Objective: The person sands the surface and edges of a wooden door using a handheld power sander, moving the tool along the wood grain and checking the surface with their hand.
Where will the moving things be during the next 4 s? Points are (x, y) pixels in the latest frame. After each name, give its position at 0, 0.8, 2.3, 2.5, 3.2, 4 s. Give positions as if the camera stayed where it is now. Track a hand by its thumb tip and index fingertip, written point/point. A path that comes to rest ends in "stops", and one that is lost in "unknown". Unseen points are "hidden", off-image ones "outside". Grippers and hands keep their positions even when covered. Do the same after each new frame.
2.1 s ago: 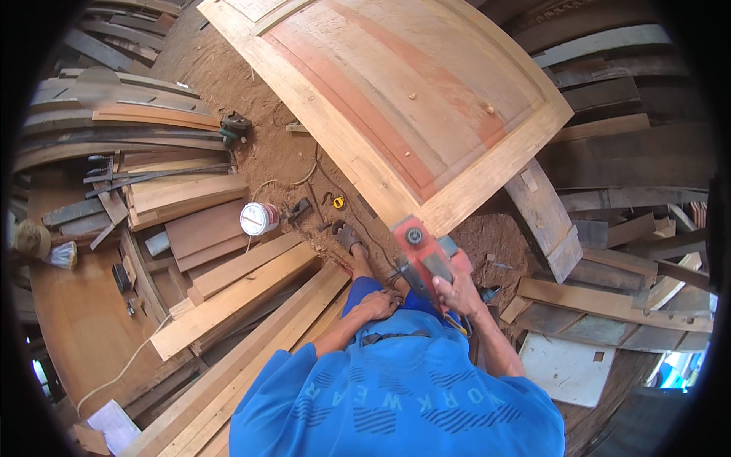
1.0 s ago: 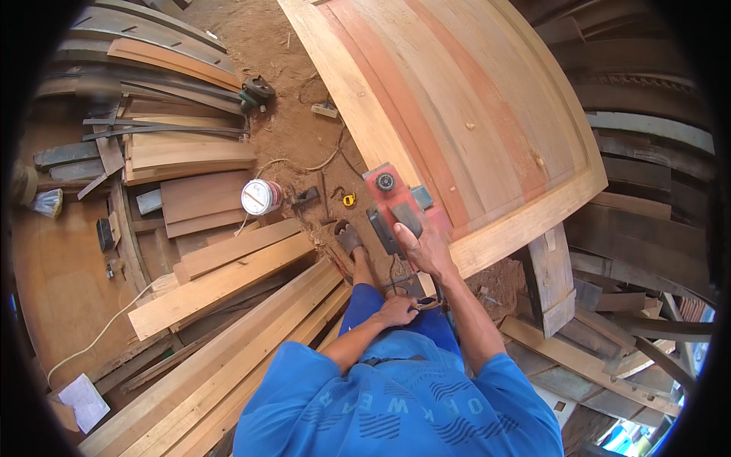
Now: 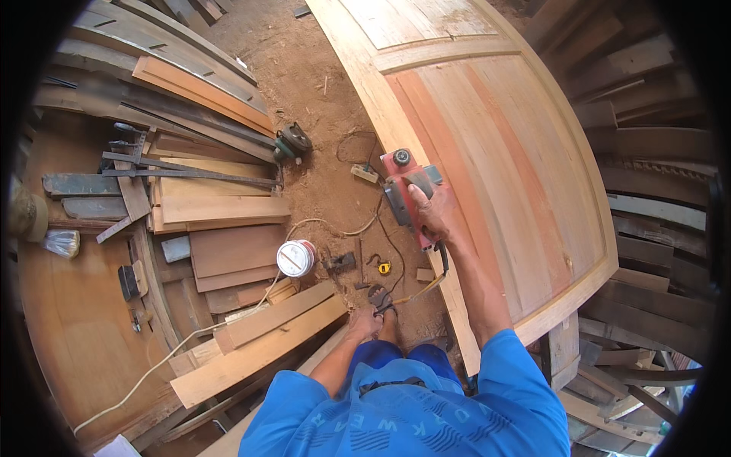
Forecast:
red and grey handheld power planer/sander: (411, 192) (374, 115) (323, 21) (321, 17) outside outside
black power cord with yellow tape: (411, 297) (350, 203) (330, 106) (327, 98) (319, 70) outside
left hand: (380, 318)/(374, 316) (292, 200)/(287, 197) (292, 126)/(289, 130) (290, 117)/(287, 121) (288, 79)/(286, 84) (286, 31)/(278, 32)
right hand: (408, 189)/(414, 189) (368, 106)/(377, 109) (319, 15)/(327, 22) (317, 10)/(325, 17) outside outside

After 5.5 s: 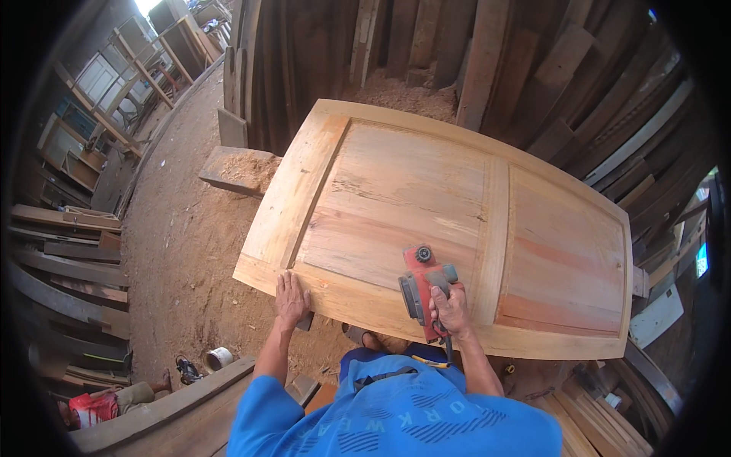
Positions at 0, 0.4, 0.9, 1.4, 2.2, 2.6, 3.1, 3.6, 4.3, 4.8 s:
red and grey handheld power planer/sander: (427, 288) (459, 303) (441, 301) (444, 299) (409, 312) (405, 309) (407, 317) (395, 305) (273, 205) (276, 205)
wooden panel door: (451, 228) (451, 228) (451, 228) (451, 228) (431, 219) (436, 225) (436, 237) (434, 238) (422, 220) (422, 220)
black power cord with yellow tape: (434, 363) (462, 371) (472, 362) (463, 357) (381, 365) (369, 362) (362, 363) (346, 347) (255, 272) (260, 259)
left hand: (310, 293)/(295, 275) (342, 301)/(313, 287) unknown
right hand: (435, 286)/(430, 293) (460, 296)/(456, 305) (444, 296)/(442, 303) (446, 294)/(447, 303) (435, 291)/(425, 305) (432, 290)/(421, 302) (434, 302)/(423, 312) (415, 285)/(407, 294) (288, 186)/(287, 194) (288, 184)/(286, 197)

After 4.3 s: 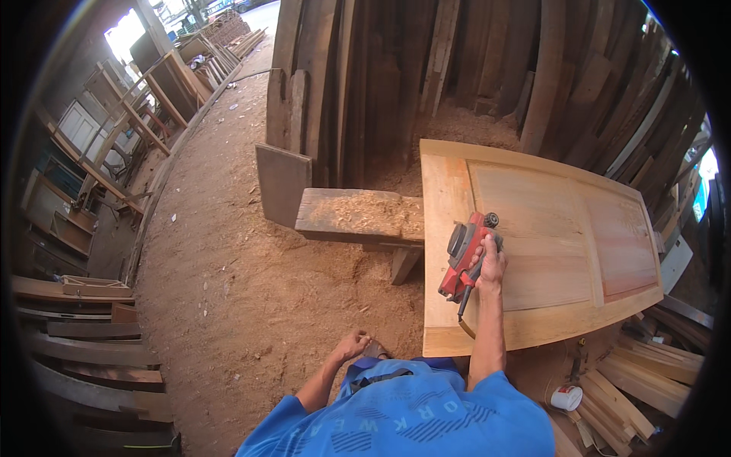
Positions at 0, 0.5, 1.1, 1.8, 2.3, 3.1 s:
red and grey handheld power planer/sander: (469, 255) (447, 253) (435, 207) (451, 222) (442, 211) (437, 202)
black power cord with yellow tape: (466, 328) (447, 314) (425, 260) (445, 308) (438, 291) (430, 274)
left hand: (368, 337)/(361, 332) (296, 305)/(295, 307) (304, 248)/(295, 240) (276, 241)/(275, 242) (303, 171)/(311, 179) (258, 43)/(265, 59)
right hand: (492, 233)/(484, 241) (462, 229)/(457, 243) (457, 186)/(450, 195) (465, 205)/(471, 222) (455, 203)/(453, 217) (445, 202)/(437, 217)

